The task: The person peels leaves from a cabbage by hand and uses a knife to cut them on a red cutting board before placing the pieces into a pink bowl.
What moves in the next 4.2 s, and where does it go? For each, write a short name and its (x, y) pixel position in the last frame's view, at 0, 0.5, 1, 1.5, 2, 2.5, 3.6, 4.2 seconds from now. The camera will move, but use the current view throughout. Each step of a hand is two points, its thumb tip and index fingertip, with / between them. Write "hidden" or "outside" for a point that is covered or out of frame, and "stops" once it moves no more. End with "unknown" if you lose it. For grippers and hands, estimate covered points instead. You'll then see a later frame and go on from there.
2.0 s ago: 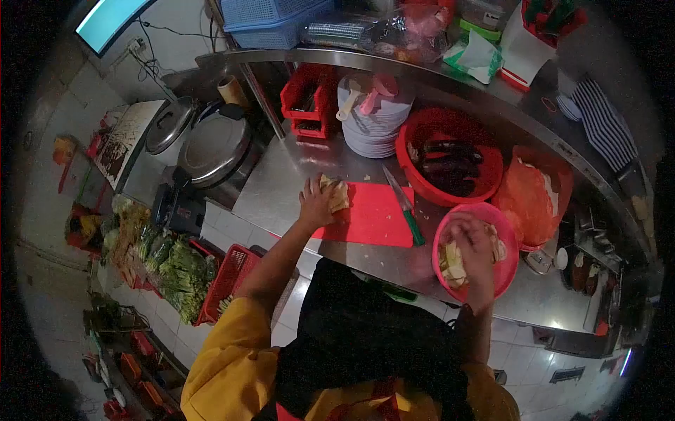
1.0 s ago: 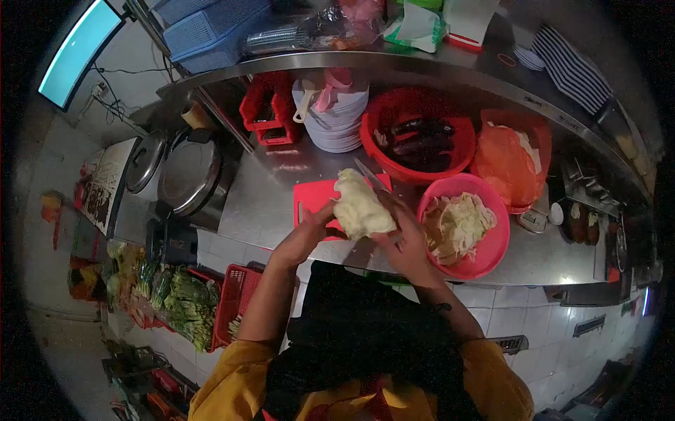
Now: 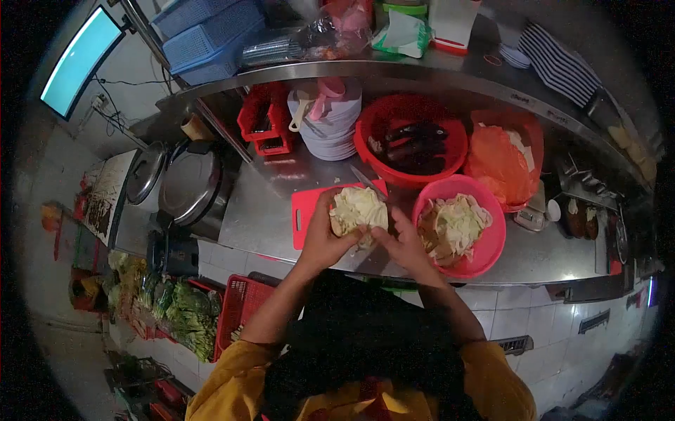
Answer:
cabbage head: (359, 213) (352, 223) (350, 216) (307, 210) (300, 211) stops
green-handled knife: (367, 182) (367, 182) (367, 182) (367, 182) (364, 190) (348, 213) (362, 230) (348, 220)
cabbage leaf: hidden hidden hidden (357, 220) (349, 205) (349, 211) stops
left hand: (363, 227)/(344, 190) (352, 246)/(325, 201) (343, 244)/(319, 202) (313, 211)/(292, 196) (335, 211)/(323, 191) (356, 233)/(353, 219) (356, 227)/(352, 219) (354, 227)/(351, 221)
right hand: (373, 228)/(374, 204) (363, 236)/(356, 204) (376, 225)/(365, 195) (366, 215)/(369, 200) (386, 218)/(388, 197) (386, 250)/(387, 240) (392, 272)/(392, 261) (386, 259)/(384, 246)

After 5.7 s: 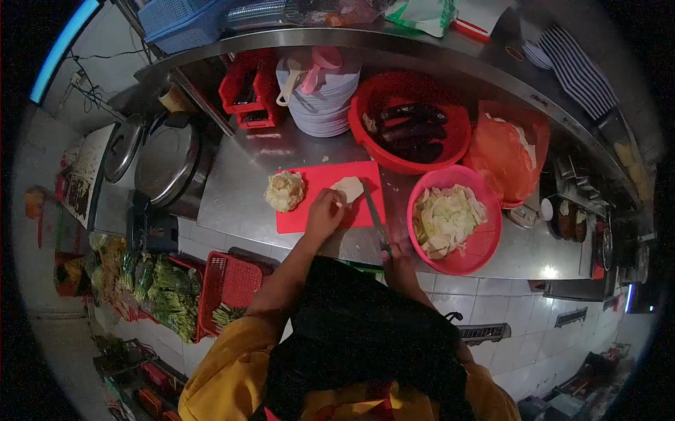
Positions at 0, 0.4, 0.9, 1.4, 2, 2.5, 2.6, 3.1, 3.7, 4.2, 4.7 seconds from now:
green-handled knife: (376, 219) (342, 232) (340, 230) (330, 218) (357, 224) (367, 220) (367, 219) (370, 218) (358, 198) (353, 192) (353, 192)
cabbage leaf: (347, 191) (332, 214) (329, 216) (314, 220) (340, 207) (354, 204) (353, 203) (357, 205) (338, 188) (308, 213) (318, 218)
left hand: (344, 204)/(339, 197) (323, 227)/(318, 218) (324, 227)/(315, 219) (314, 231)/(306, 219) (336, 187)/(339, 172) (346, 199)/(342, 196) (345, 200)/(341, 196) (346, 200)/(341, 197) (338, 189)/(332, 187) (294, 210)/(290, 203) (313, 214)/(310, 210)
right hand: (383, 253)/(388, 246) (363, 260)/(368, 254) (362, 259)/(364, 247) (355, 243)/(356, 235) (373, 256)/(379, 253) (375, 250)/(380, 242) (374, 250)/(378, 242) (381, 252)/(385, 243) (368, 229)/(370, 223) (365, 186)/(368, 180) (331, 222)/(331, 214)

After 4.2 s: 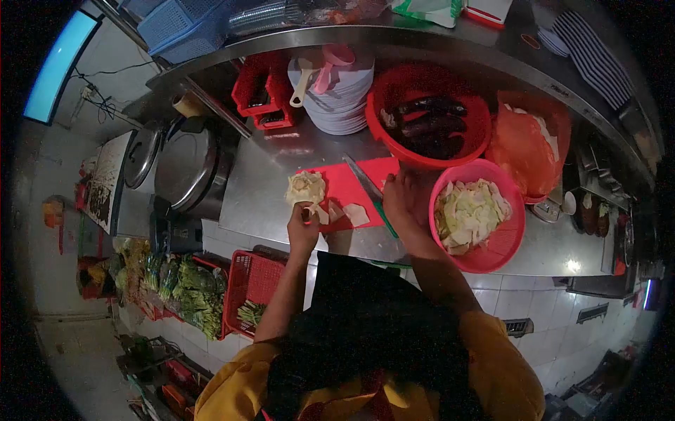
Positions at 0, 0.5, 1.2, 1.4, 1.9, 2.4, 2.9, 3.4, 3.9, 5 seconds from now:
cabbage head: (306, 188) (306, 188) (306, 188) (306, 188) (306, 188) (304, 191) (311, 188) (358, 212) (367, 198) (354, 203)
cabbage leaf: (329, 213) (339, 217) (413, 196) (455, 194) (585, 173) hidden hidden hidden hidden hidden
left hand: (314, 210)/(310, 203) (335, 213)/(331, 209) (407, 207)/(406, 190) (442, 221)/(453, 203) (387, 231)/(384, 204) (300, 209)/(282, 194) (295, 176)/(305, 168) (321, 201)/(352, 195) (362, 210)/(347, 179) (346, 206)/(339, 188)
right hand: (386, 183)/(388, 177) (352, 221)/(352, 213) (419, 200)/(423, 190) (458, 196)/(454, 185) (579, 160)/(586, 163) (548, 142)/(553, 133) (434, 228)/(431, 223) (355, 256)/(360, 205) (383, 208)/(379, 193) (388, 207)/(384, 187)

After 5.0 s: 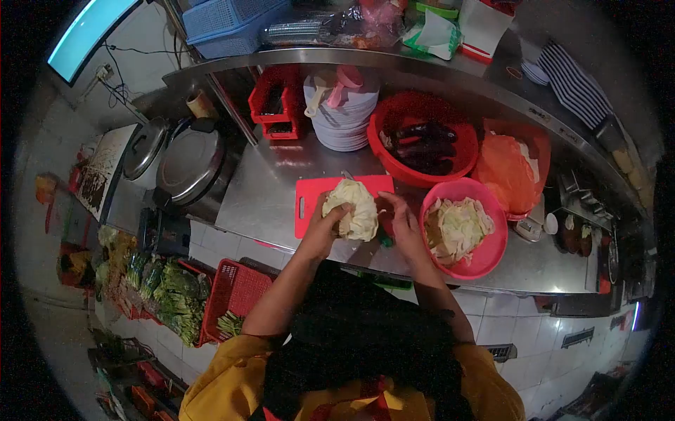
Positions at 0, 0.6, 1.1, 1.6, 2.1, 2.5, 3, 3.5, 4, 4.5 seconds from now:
cabbage head: (351, 209) (329, 211) (332, 209) (329, 208) (330, 209) (332, 211) (332, 209) (336, 208) stops
green-handled knife: (382, 234) (361, 195) (350, 229) (337, 211) (338, 217) (339, 219) (345, 221) (354, 221) (353, 220) (366, 211)
left hand: (349, 203)/(343, 190) (330, 199)/(305, 199) (334, 221)/(326, 199) (335, 223)/(327, 201) (337, 220)/(329, 200) (335, 222)/(331, 200) (336, 215)/(326, 198) (327, 221)/(334, 193) (325, 220)/(334, 197) (336, 218)/(332, 198)
right hand: (386, 207)/(382, 192) (367, 220)/(375, 207) (366, 258)/(370, 256) (349, 232)/(353, 229) (343, 238)/(350, 235) (347, 250)/(352, 238) (358, 254)/(361, 239) (369, 257)/(371, 249) (358, 247)/(361, 248) (379, 243)/(378, 243)

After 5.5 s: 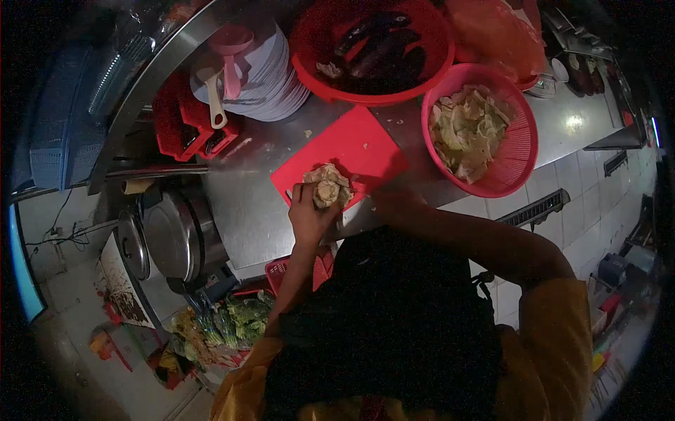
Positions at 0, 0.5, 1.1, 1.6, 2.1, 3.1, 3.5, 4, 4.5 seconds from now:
cabbage head: (328, 187) (328, 188) (312, 190) (301, 200) (289, 170) (299, 164) (303, 184) (287, 190) (274, 205)
green-handled knife: (360, 188) (376, 193) (357, 141) (294, 142) (294, 142) hidden hidden hidden (351, 139)
left hand: (337, 201)/(318, 182) (335, 196)/(312, 184) (308, 194)/(301, 178) (270, 197)/(296, 171) (305, 179)/(262, 152) (307, 163)/(280, 154) (287, 182)/(299, 164) (296, 187)/(268, 184) (345, 182)/(331, 164)
right hand: (379, 207)/(380, 199) (408, 200)/(405, 193) (386, 170)/(384, 151) (327, 224)/(303, 180) (311, 174)/(302, 141) (332, 155)/(307, 122) (320, 157)/(293, 134) (333, 150)/(334, 133) (373, 161)/(368, 147)

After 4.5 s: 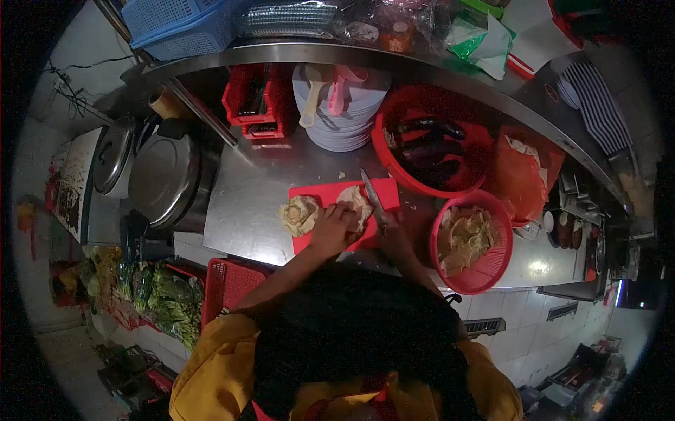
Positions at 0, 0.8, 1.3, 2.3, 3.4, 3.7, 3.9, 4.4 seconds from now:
green-handled knife: (374, 200) (381, 219) (381, 219) (375, 203) (372, 252) (374, 252) (370, 248) (359, 228)
cabbage leaf: (354, 205) (355, 202) (322, 196) (354, 222) stops
left hand: (355, 230)/(354, 211) (352, 216)/(349, 205) (321, 213)/(319, 203) (355, 243)/(350, 231) stops
right hand: (379, 226)/(382, 214) (453, 227)/(456, 215) (351, 238)/(350, 228) (381, 235)/(388, 216) (387, 284)/(393, 277) (388, 287)/(392, 277) (384, 283)/(386, 271) (375, 262)/(377, 249)

